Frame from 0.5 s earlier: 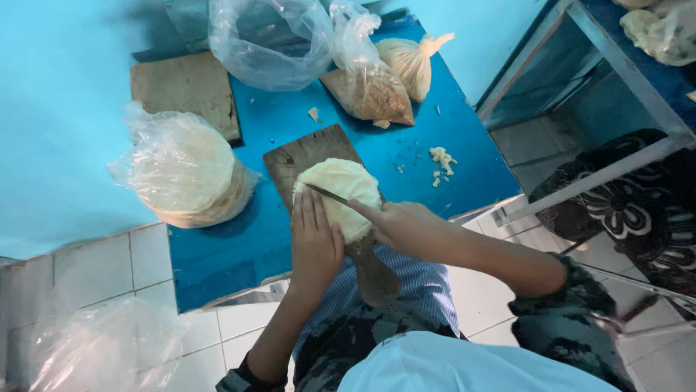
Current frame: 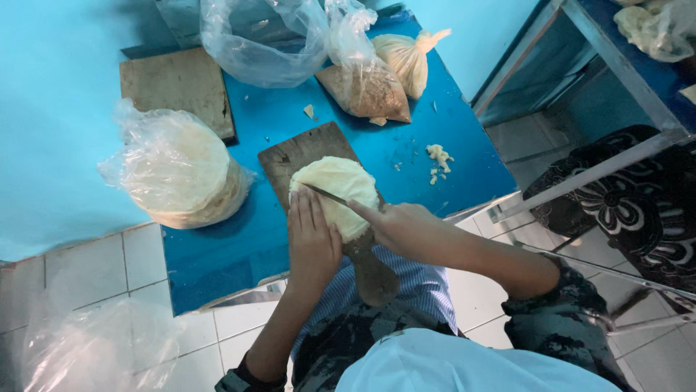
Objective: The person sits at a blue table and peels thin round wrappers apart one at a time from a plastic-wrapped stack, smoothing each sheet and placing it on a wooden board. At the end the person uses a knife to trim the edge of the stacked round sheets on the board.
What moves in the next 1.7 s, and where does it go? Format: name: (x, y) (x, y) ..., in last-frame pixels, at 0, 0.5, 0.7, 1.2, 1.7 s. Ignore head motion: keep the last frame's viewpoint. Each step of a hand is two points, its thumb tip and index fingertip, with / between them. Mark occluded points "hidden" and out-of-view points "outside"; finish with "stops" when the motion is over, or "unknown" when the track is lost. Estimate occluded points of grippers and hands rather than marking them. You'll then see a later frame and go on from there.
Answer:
kitchen knife with a narrow dark blade: (341, 201) (346, 199) (348, 201) (359, 205) (364, 208)
left hand: (333, 224)/(310, 192) (333, 224)/(312, 192) (333, 225)/(313, 194) (332, 227)/(329, 204) (332, 227)/(330, 202)
right hand: (380, 230)/(351, 197) (385, 226)/(355, 196) (389, 226)/(358, 196) (398, 234)/(368, 203) (401, 232)/(374, 205)

